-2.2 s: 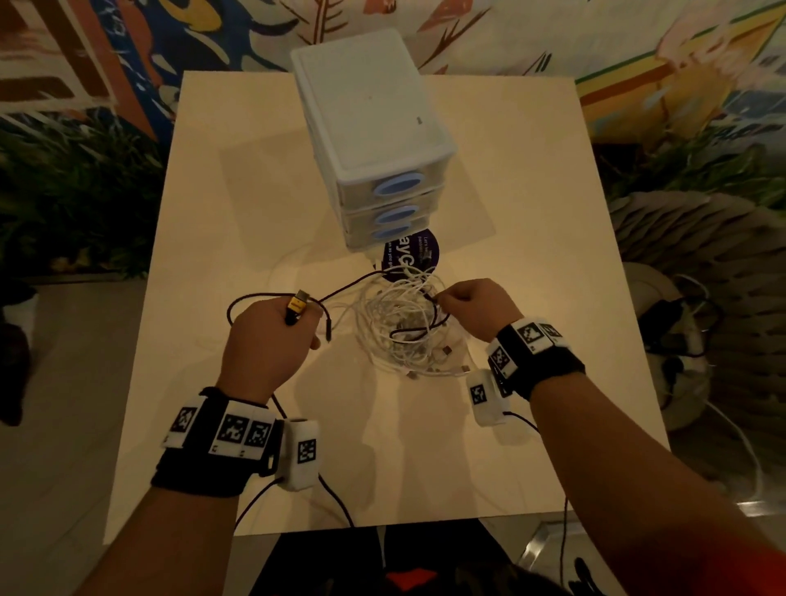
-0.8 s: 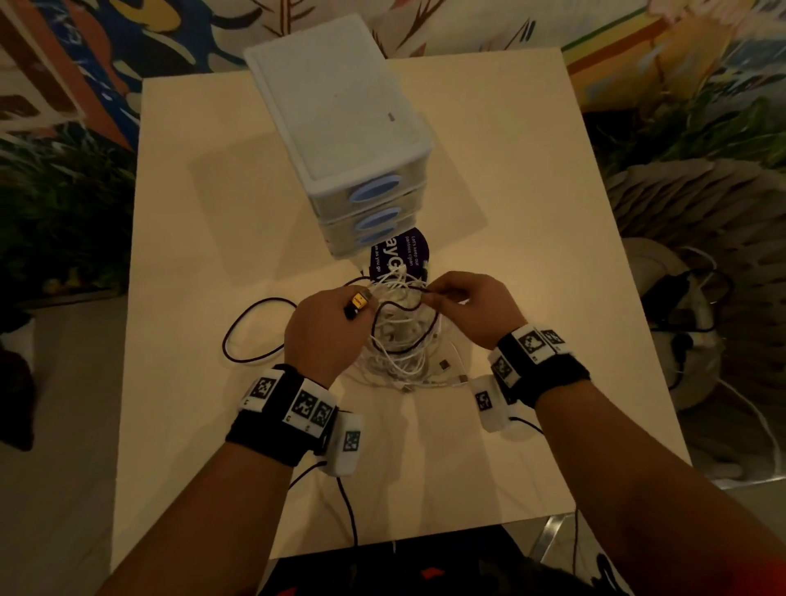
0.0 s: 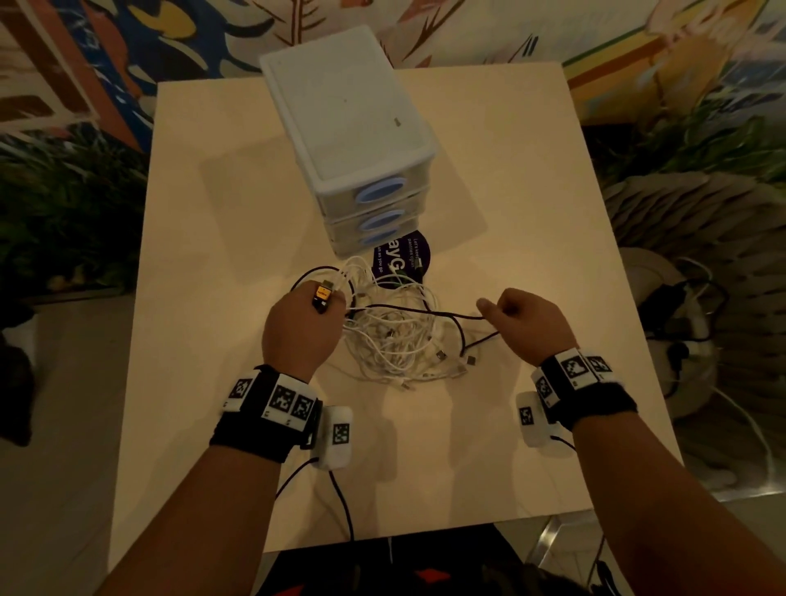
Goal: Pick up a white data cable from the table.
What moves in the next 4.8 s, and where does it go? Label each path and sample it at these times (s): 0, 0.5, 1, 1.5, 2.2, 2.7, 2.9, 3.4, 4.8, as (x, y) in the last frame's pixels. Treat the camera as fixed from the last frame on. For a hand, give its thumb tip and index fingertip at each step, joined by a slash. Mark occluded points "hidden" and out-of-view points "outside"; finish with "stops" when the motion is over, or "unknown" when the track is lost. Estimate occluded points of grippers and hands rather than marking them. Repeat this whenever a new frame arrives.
tangle of white data cables: (393, 329) (390, 343) (387, 330) (385, 330) (382, 345) (390, 342) (390, 333) (415, 366) (415, 366)
black cable with orange plug: (322, 297) (336, 305) (312, 304) (298, 309) (316, 312) (305, 317) (303, 317) (348, 439) (318, 475)
black cable with green plug: (424, 312) (320, 271) (422, 312) (502, 292) (561, 288) (557, 287) (446, 315) (489, 338) (425, 437)
left hand: (333, 289)/(329, 311) (349, 298)/(345, 316) (323, 295)/(320, 317) (307, 298)/(307, 319) (329, 305)/(325, 324) (319, 306)/(317, 325) (317, 308)/(316, 327) (403, 308)/(406, 266) (336, 322)/(304, 379)
right hand: (479, 303)/(501, 324) (372, 275)/(382, 300) (427, 274)/(423, 289) (585, 289)/(565, 287) (372, 303)/(377, 305) (389, 292)/(392, 295) (429, 261)/(423, 264) (441, 281)/(434, 277) (414, 334)/(449, 339)

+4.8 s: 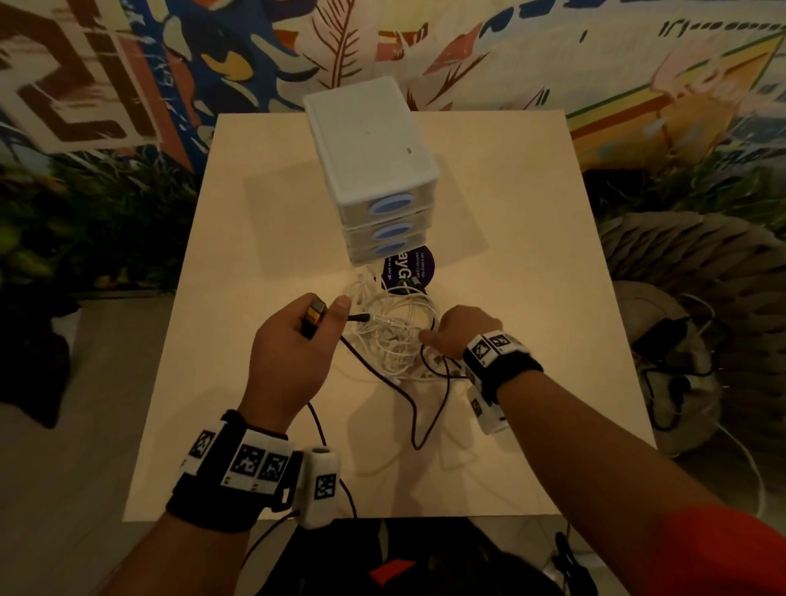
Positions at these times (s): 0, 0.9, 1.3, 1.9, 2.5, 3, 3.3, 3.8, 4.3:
black cable with orange plug: (316, 421) (322, 423) (349, 423) (384, 467) (353, 517) (375, 524) (364, 484) (337, 479) (340, 552)
black cable with green plug: (414, 418) (432, 370) (430, 381) (459, 456) (426, 452) (437, 491) (438, 482) (412, 453) (430, 477)
left hand: (343, 299)/(313, 342) (358, 306)/(334, 341) (401, 295)/(370, 338) (479, 324)/(434, 355) (451, 373)/(420, 359) (457, 291)/(497, 306) (358, 216)/(394, 271) (221, 179)/(254, 240) (485, 442)/(431, 389)
right hand: (414, 334)/(446, 343) (458, 300)/(470, 324) (448, 304)/(435, 319) (490, 379)/(476, 342) (516, 303)/(489, 309) (449, 327)/(463, 346) (437, 364)/(430, 382) (479, 512)/(485, 539) (471, 435)/(469, 458)

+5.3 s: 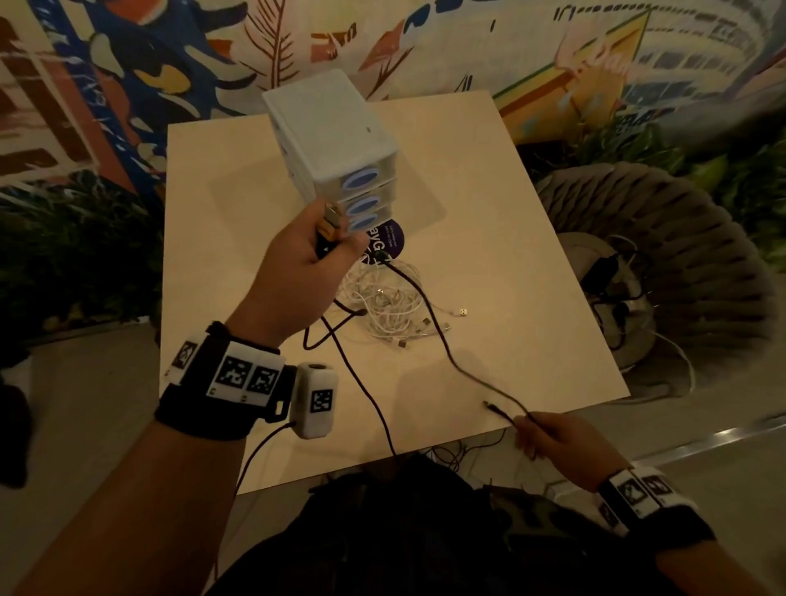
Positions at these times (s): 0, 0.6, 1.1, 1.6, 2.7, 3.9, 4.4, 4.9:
black cable with orange plug: (364, 387) (351, 397) (371, 410) (444, 384) (414, 250) (384, 379) (355, 402) (349, 397)
black cable with green plug: (445, 347) (429, 357) (428, 378) (465, 401) (462, 220) (415, 361) (380, 386) (399, 409)
left hand: (362, 235)/(348, 243) (355, 239)/(342, 261) (315, 189)/(315, 225) (435, 186)/(438, 246) (331, 138)/(338, 168) (366, 254)/(385, 269) (340, 287)/(354, 308) (376, 327)/(375, 349)
right hand: (518, 418)/(521, 447) (499, 447)/(501, 473) (476, 449)/(488, 456) (448, 296)/(438, 227) (481, 278)/(512, 298) (369, 241)/(344, 217) (394, 340)/(405, 341) (395, 352)/(403, 354)

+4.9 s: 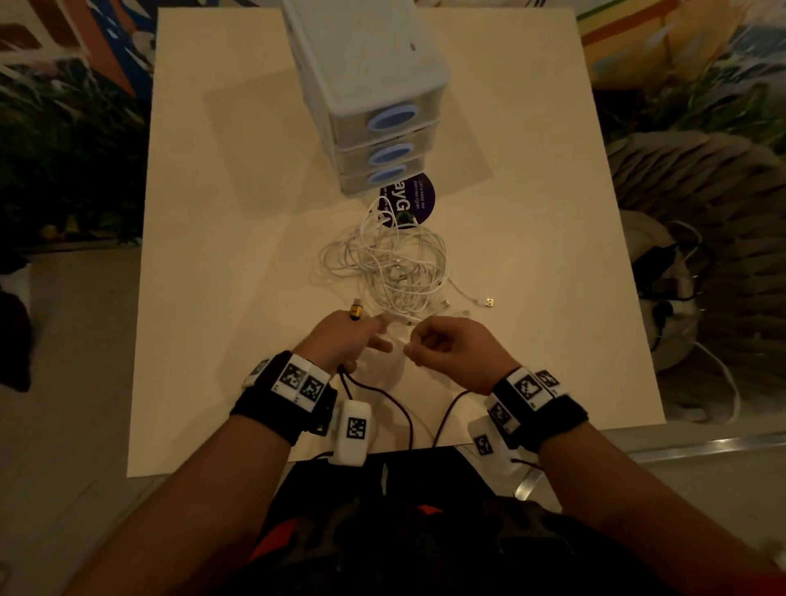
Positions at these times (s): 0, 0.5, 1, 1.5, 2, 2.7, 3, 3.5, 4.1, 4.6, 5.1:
tangle of white data cables: (398, 264) (393, 254) (396, 245) (400, 249) (403, 252) (406, 254) (416, 258) (415, 265) (419, 271) (416, 276) (410, 275)
black cable with orange plug: (345, 386) (342, 386) (344, 382) (355, 370) (356, 368) (365, 363) (358, 364) (360, 348) (357, 350) (360, 352) (358, 357)
black cable with green plug: (400, 408) (395, 401) (395, 392) (408, 382) (407, 381) (435, 349) (431, 358) (444, 343) (433, 354) stops
left hand: (387, 309)/(382, 333) (380, 307)/(378, 317) (374, 294)/(380, 305) (374, 287)/(382, 289) (382, 288)/(389, 285) (398, 263)/(406, 260) (408, 289)/(410, 295) (400, 264)/(388, 244) (392, 258)/(382, 258) (395, 261)/(385, 256) (399, 262)/(387, 259)
right hand: (405, 347)/(415, 349) (382, 316)/(398, 292) (409, 279)/(419, 291) (392, 301)/(394, 306) (404, 269)/(408, 275) (431, 234)/(431, 243) (446, 225)/(445, 229) (425, 225)/(418, 231) (447, 225)/(439, 231) (442, 246)/(425, 243) (412, 259)/(399, 263)

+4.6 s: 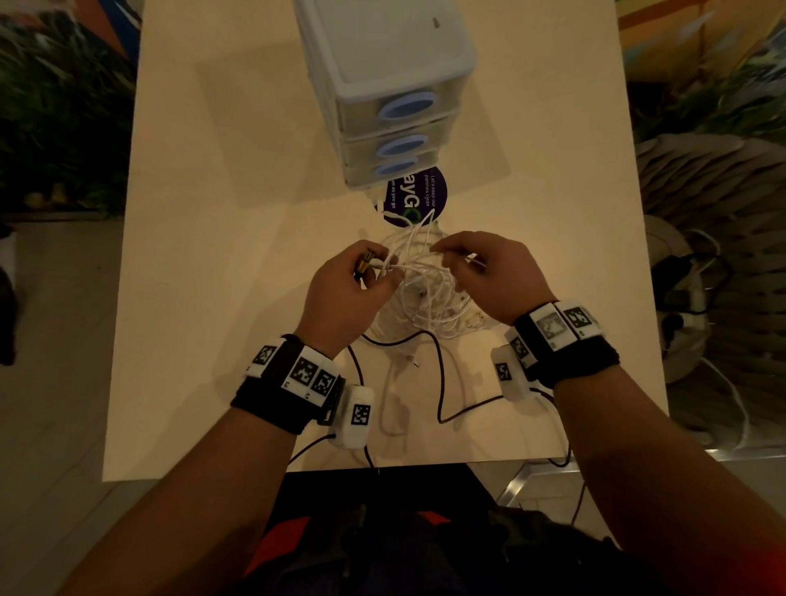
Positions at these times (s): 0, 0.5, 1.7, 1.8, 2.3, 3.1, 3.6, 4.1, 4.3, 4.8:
tangle of white data cables: (422, 285) (417, 284) (412, 291) (418, 308) (411, 285) (422, 297) (426, 316) (441, 262) (420, 260) (430, 292)
black cable with orange plug: (357, 366) (355, 372) (346, 388) (349, 388) (346, 391) (337, 387) (341, 389) (339, 406) (327, 405) (342, 413)
black cable with green plug: (441, 375) (441, 373) (439, 377) (441, 378) (439, 376) (434, 374) (435, 377) (445, 397) (430, 380) (450, 389)
left hand: (401, 268)/(390, 261) (405, 270)/(392, 265) (383, 288)/(378, 289) (394, 291)/(383, 292) (352, 258)/(351, 265) (344, 253)/(339, 263) (383, 284)/(366, 256) (311, 255)/(335, 270) (295, 250)/(322, 261) (313, 252)/(336, 264)
right hand: (453, 253)/(435, 248) (419, 266)/(405, 270) (411, 249)/(423, 269) (390, 263)/(411, 269) (434, 267)/(442, 246) (420, 254)/(420, 251) (406, 250)/(402, 247) (376, 302)/(370, 290) (387, 296)/(390, 293) (462, 326)/(454, 325)

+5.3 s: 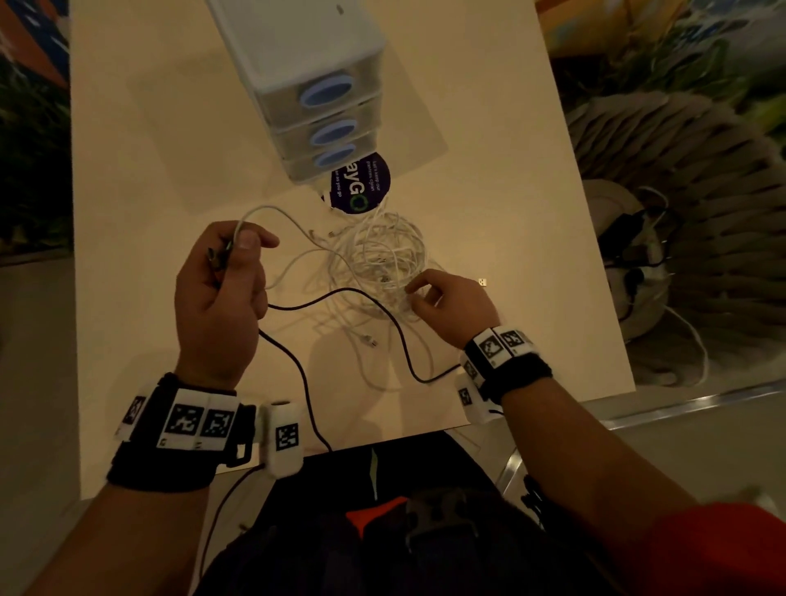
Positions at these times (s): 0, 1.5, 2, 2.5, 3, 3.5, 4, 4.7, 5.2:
tangle of white data cables: (378, 261) (389, 265) (397, 269) (396, 267) (400, 263) (401, 276) (386, 263) (396, 255) (394, 251)
black cable with orange plug: (303, 381) (346, 277) (304, 370) (301, 375) (299, 377) (297, 377) (298, 327) (324, 310) (316, 311)
black cable with green plug: (404, 344) (409, 354) (405, 346) (399, 353) (400, 354) (402, 353) (399, 349) (398, 345) (421, 341)
left hand: (241, 232)/(268, 244) (366, 286)/(361, 287) (349, 259)/(338, 287) (355, 305)/(336, 314) (346, 303)/(332, 306) (320, 278)/(301, 229) (333, 220)/(339, 220) (387, 222)/(384, 201) (333, 169)/(342, 182)
right hand: (409, 298)/(409, 291) (432, 273)/(423, 265) (471, 252)/(450, 253) (427, 249)/(438, 243) (450, 230)/(447, 236) (439, 220)/(448, 232) (431, 201)/(424, 212) (431, 170)/(422, 179) (440, 211)/(439, 208)

